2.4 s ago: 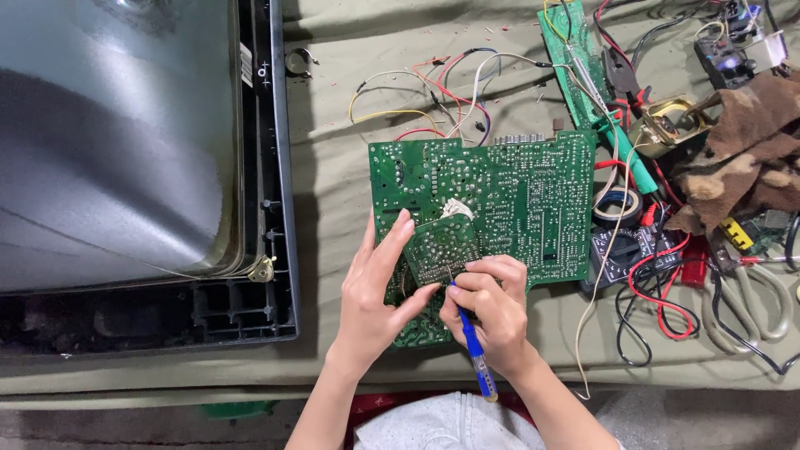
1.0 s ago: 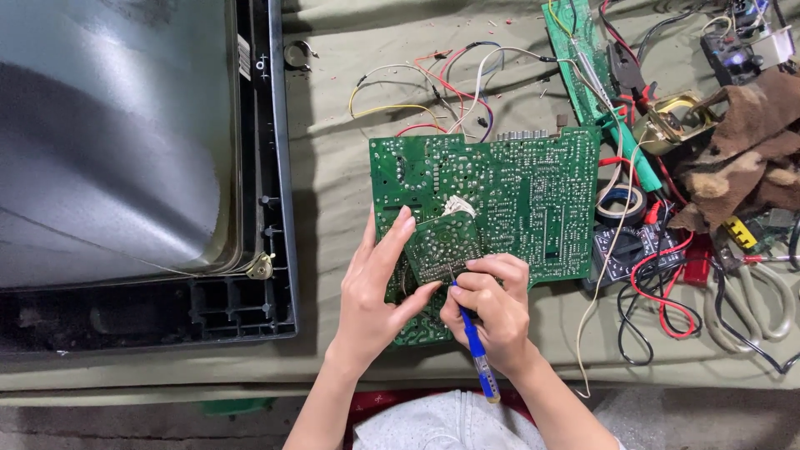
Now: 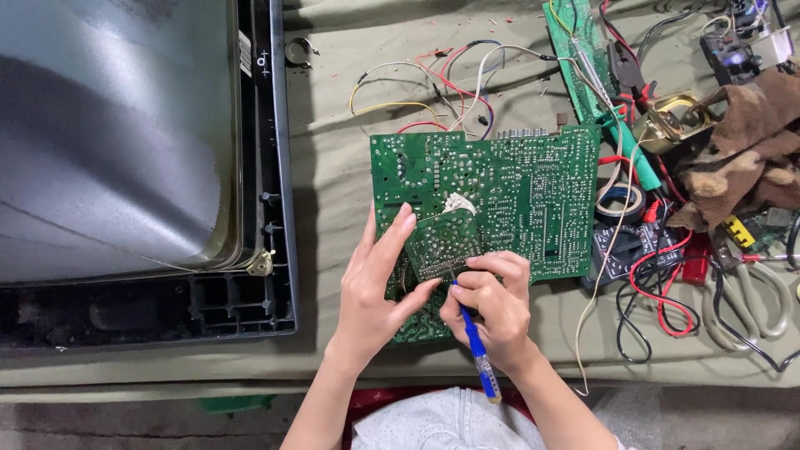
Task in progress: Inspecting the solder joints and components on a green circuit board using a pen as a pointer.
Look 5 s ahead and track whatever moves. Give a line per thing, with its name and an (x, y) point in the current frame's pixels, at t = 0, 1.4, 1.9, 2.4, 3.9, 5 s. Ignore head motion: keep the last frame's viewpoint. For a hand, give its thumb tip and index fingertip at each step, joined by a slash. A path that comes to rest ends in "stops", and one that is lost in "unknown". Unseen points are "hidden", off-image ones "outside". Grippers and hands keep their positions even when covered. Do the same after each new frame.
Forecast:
blue pen-style tester screwdriver: (476, 342) (492, 342) (494, 339) (496, 340) (488, 340) (483, 344)

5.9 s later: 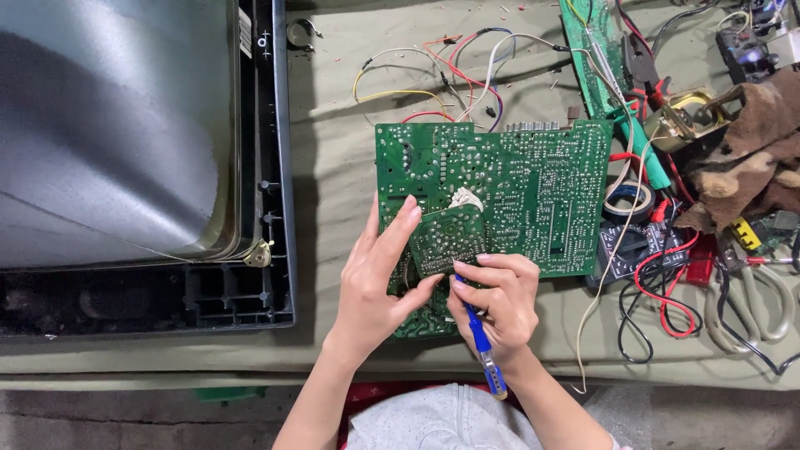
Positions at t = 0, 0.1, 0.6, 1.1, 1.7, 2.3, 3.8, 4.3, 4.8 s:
blue pen-style tester screwdriver: (480, 337) (480, 338) (489, 342) (480, 338) (477, 337) (475, 339) (465, 341) (459, 340) (454, 338)
right hand: (455, 272)/(452, 286) (454, 273)/(454, 288) (458, 277)/(458, 291) (453, 275)/(450, 289) (451, 275)/(448, 290) (451, 278)/(448, 292) (443, 293)/(447, 288) stops

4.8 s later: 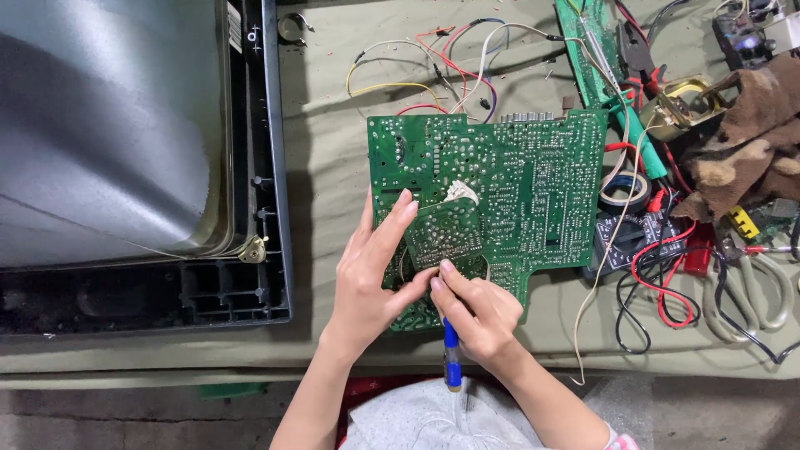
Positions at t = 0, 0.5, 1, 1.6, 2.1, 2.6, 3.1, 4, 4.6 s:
blue pen-style tester screwdriver: (450, 334) (458, 335) (463, 338) (467, 337) (468, 337) (475, 335) stops

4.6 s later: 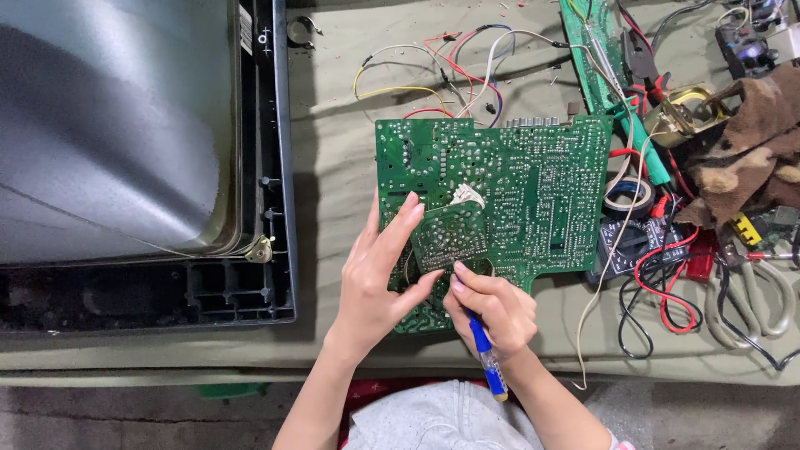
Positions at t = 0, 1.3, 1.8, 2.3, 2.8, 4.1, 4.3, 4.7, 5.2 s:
blue pen-style tester screwdriver: (481, 337) (478, 343) (477, 340) (479, 341) (479, 339) (509, 344) (503, 339) (500, 336) (495, 338)
right hand: (450, 277)/(451, 289) (447, 284)/(456, 293) (444, 285)/(455, 291) (447, 285)/(455, 291) (447, 284)/(458, 291) (473, 289)/(486, 291) (464, 279)/(468, 289) (458, 278)/(459, 288) (458, 276)/(459, 291)

